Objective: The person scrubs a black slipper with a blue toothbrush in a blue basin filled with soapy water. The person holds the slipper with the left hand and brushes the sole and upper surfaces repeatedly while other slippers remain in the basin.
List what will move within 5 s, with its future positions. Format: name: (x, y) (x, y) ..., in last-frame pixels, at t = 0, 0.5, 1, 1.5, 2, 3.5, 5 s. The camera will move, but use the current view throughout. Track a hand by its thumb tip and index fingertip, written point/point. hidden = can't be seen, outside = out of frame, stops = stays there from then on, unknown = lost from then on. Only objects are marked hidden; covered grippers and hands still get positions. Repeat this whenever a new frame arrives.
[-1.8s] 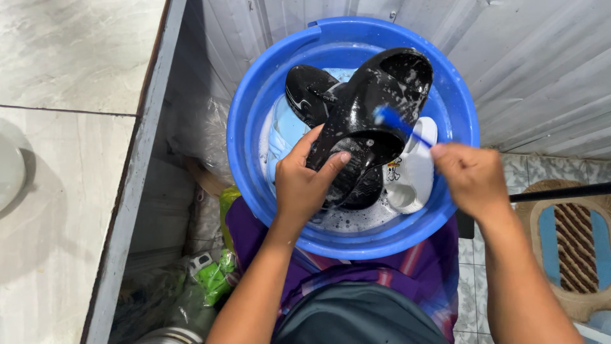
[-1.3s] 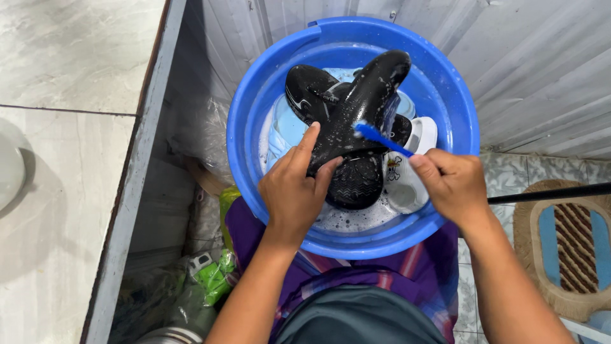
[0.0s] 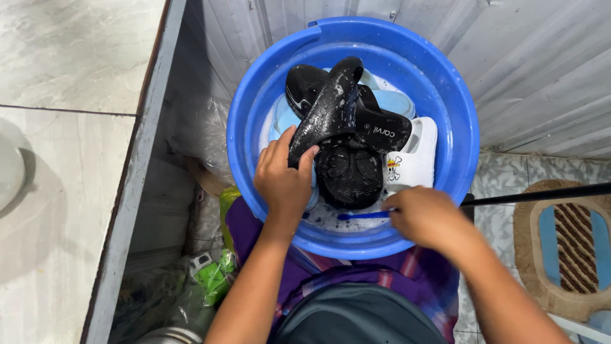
black slide slipper: (327, 113) (329, 113) (347, 116) (366, 122) (356, 119) (361, 125) (365, 129)
blue toothbrush: (370, 215) (385, 191) (402, 162) (414, 128) (409, 118) (409, 133) (432, 124)
left hand: (315, 148)/(293, 128) (316, 155)/(296, 133) (333, 156)/(316, 133) (345, 163)/(334, 135) (335, 162)/(334, 132) (340, 159)/(326, 133) (322, 151)/(330, 142)
right hand: (396, 217)/(385, 207) (375, 213)/(375, 214) (446, 184)/(436, 168) (434, 153)/(434, 143) (422, 149)/(423, 142) (428, 158)/(429, 154) (445, 154)/(442, 155)

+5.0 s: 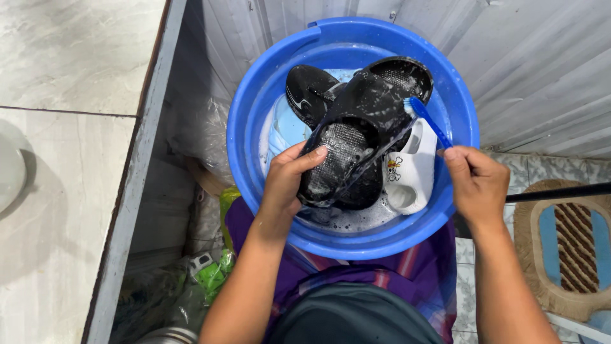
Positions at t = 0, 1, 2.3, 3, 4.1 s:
black slide slipper: (365, 129) (377, 125) (355, 103) (372, 104) (334, 93)
blue toothbrush: (432, 124) (406, 147) (373, 151) (380, 144) (352, 156)
left hand: (321, 151)/(330, 141) (340, 147)/(358, 150) (319, 128)/(329, 125) (350, 145)/(343, 134) (311, 124)/(307, 116)
right hand: (444, 154)/(442, 155) (416, 168)/(420, 170) (394, 175)/(391, 176) (384, 164)/(383, 184) (371, 177)/(373, 192)

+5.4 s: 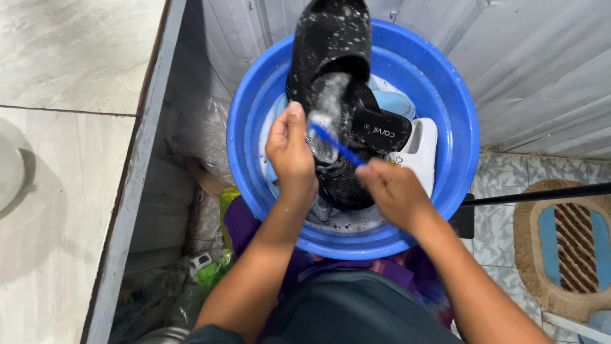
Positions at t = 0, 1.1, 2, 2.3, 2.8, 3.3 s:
black slide slipper: (327, 84) (325, 80) (329, 82) (313, 81) (334, 86) (346, 93)
blue toothbrush: (342, 149) (356, 141) (356, 133) (346, 156) (362, 127) (367, 120)
left hand: (292, 111)/(301, 104) (308, 112)/(302, 103) (311, 116)/(308, 108) (298, 112)/(295, 104) (318, 119)/(311, 109) (333, 127)/(321, 116)
right hand: (362, 170)/(371, 183) (368, 173)/(371, 190) (372, 161)/(375, 180) (364, 180)/(371, 199) (377, 160)/(379, 181) (372, 148)/(374, 171)

